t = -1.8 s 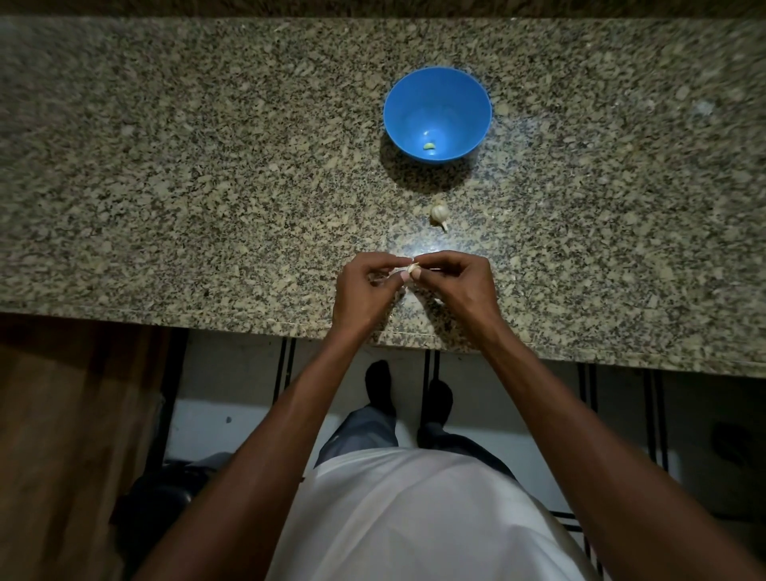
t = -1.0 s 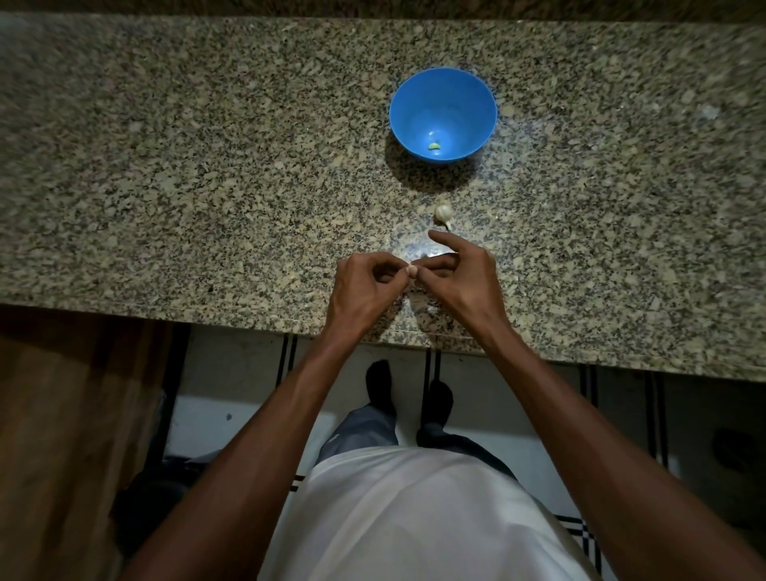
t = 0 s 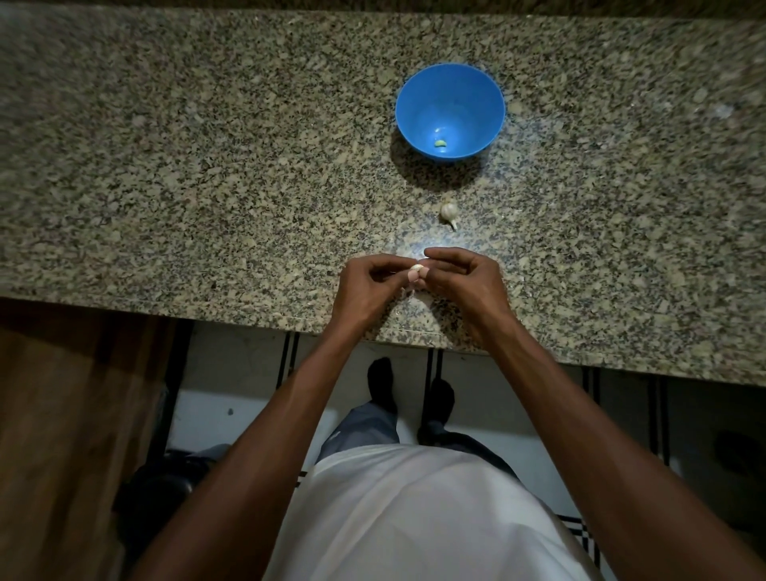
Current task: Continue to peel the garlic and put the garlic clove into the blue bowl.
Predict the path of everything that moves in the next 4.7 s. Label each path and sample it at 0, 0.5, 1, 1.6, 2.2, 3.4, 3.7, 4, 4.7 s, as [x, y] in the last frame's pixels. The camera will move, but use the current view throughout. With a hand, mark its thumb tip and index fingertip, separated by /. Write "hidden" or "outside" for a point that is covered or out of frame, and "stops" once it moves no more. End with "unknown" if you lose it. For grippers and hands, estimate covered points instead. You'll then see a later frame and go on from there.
right hand: [421, 276]/[428, 258] [422, 266]/[421, 263] [416, 270]/[421, 258] [421, 272]/[427, 245] [423, 270]/[423, 260] [435, 251]/[430, 274] [417, 270]/[415, 264] stops

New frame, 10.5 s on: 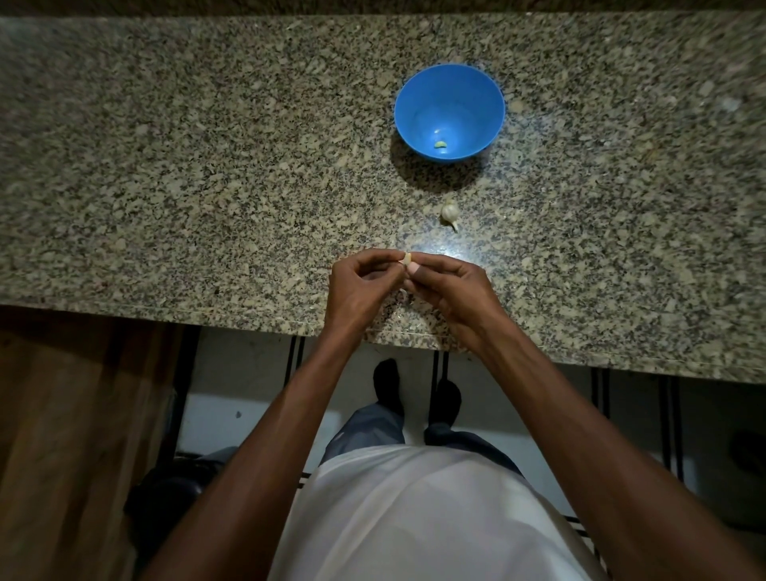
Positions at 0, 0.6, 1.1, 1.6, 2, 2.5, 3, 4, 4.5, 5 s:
small garlic clove: [407, 259] [402, 263] [405, 265] [403, 264] [402, 262] [404, 267] [406, 258] [416, 263] [429, 258] [438, 251]
left hand: [401, 269]/[399, 260] [401, 266]/[397, 259] [403, 269]/[399, 262] [401, 270]/[397, 262] [399, 267]/[394, 259] [401, 271]/[398, 266] [396, 264]/[395, 258] [405, 263]/[406, 253] [420, 262]/[418, 256] [435, 249]/[435, 256]
right hand: [410, 273]/[408, 262] [405, 271]/[407, 263] [406, 275]/[410, 266] [405, 273]/[408, 263] [404, 272]/[406, 264] [404, 276]/[407, 267] [410, 264]/[411, 260] [420, 270]/[416, 277] [440, 257]/[437, 262] [446, 246]/[443, 250]

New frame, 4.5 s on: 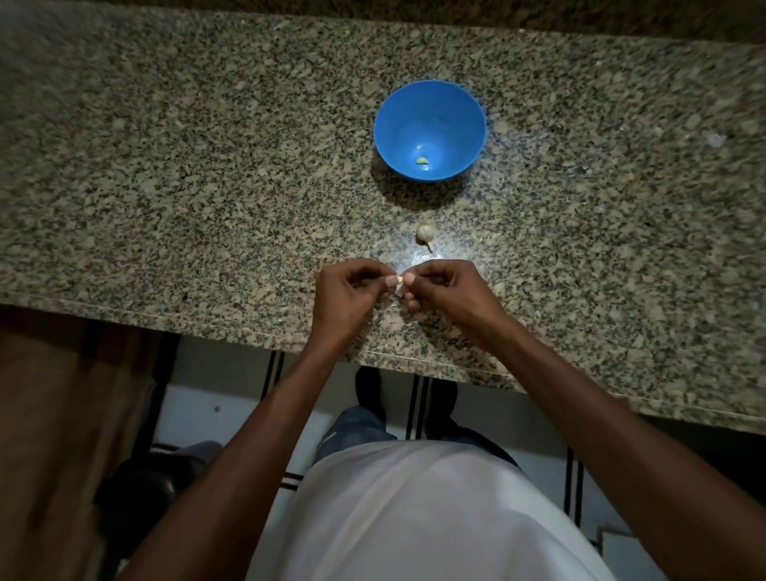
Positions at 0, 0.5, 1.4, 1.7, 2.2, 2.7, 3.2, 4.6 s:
small garlic clove: [400, 279] [409, 273] [396, 278] [408, 283] [470, 241] [430, 266] [415, 287] [443, 251]
left hand: [391, 282]/[389, 276] [406, 271]/[407, 276] [384, 279]/[385, 275] [390, 280]/[380, 271] [368, 283]/[372, 271] [419, 270]/[415, 254] [407, 286]/[409, 281] [354, 290]/[369, 286]
right hand: [410, 279]/[408, 283] [416, 269]/[414, 272] [397, 285]/[395, 275] [407, 292]/[411, 284] [481, 244]/[469, 235] [437, 271]/[437, 254] [422, 288]/[418, 253] [402, 323]/[391, 300]

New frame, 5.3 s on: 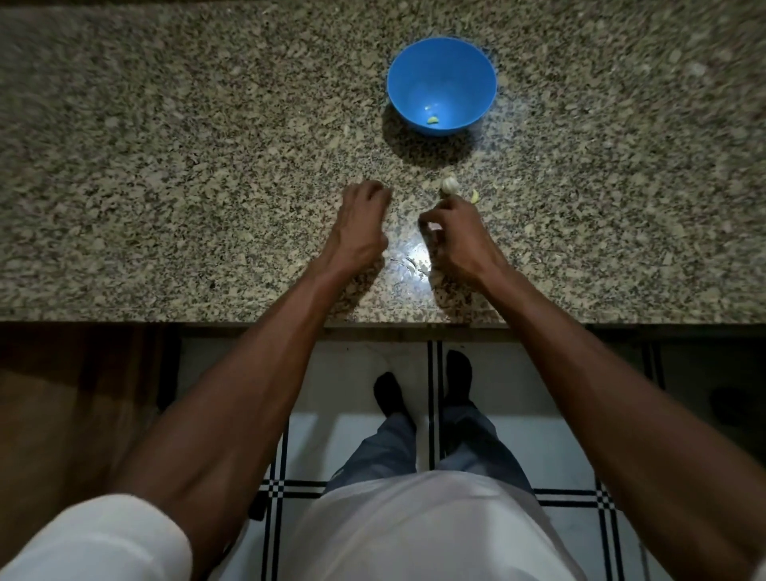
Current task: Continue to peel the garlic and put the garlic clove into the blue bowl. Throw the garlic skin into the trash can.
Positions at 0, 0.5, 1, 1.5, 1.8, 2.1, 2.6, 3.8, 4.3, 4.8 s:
papery garlic skins: hidden [413, 266] [413, 266] [368, 254] [339, 245] [153, 368] outside hidden hidden hidden
left hand: [370, 224]/[389, 193] [406, 290]/[393, 254] [404, 280]/[398, 260] [385, 285]/[398, 276] [331, 236]/[337, 238] [148, 360]/[146, 354] outside unknown
right hand: [435, 241]/[427, 235] [436, 302]/[440, 295] [427, 276]/[423, 274] [428, 283]/[422, 285] [353, 230]/[348, 233] [169, 337]/[161, 344] outside [167, 561]/[157, 567] unknown

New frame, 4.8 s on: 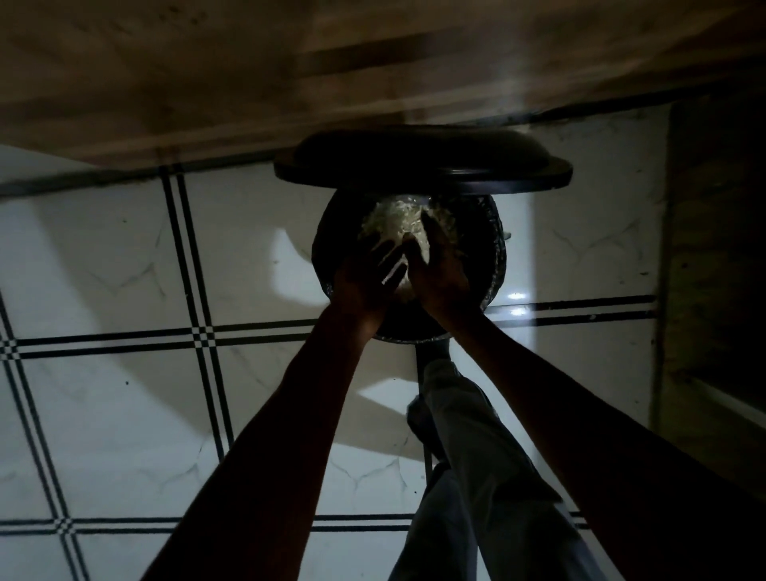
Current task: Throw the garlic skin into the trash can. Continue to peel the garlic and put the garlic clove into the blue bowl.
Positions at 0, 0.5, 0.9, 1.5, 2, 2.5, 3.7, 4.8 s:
left hand: [374, 247]/[386, 240] [427, 289]/[438, 291] unknown
right hand: [403, 245]/[417, 217] [530, 280]/[540, 259] unknown

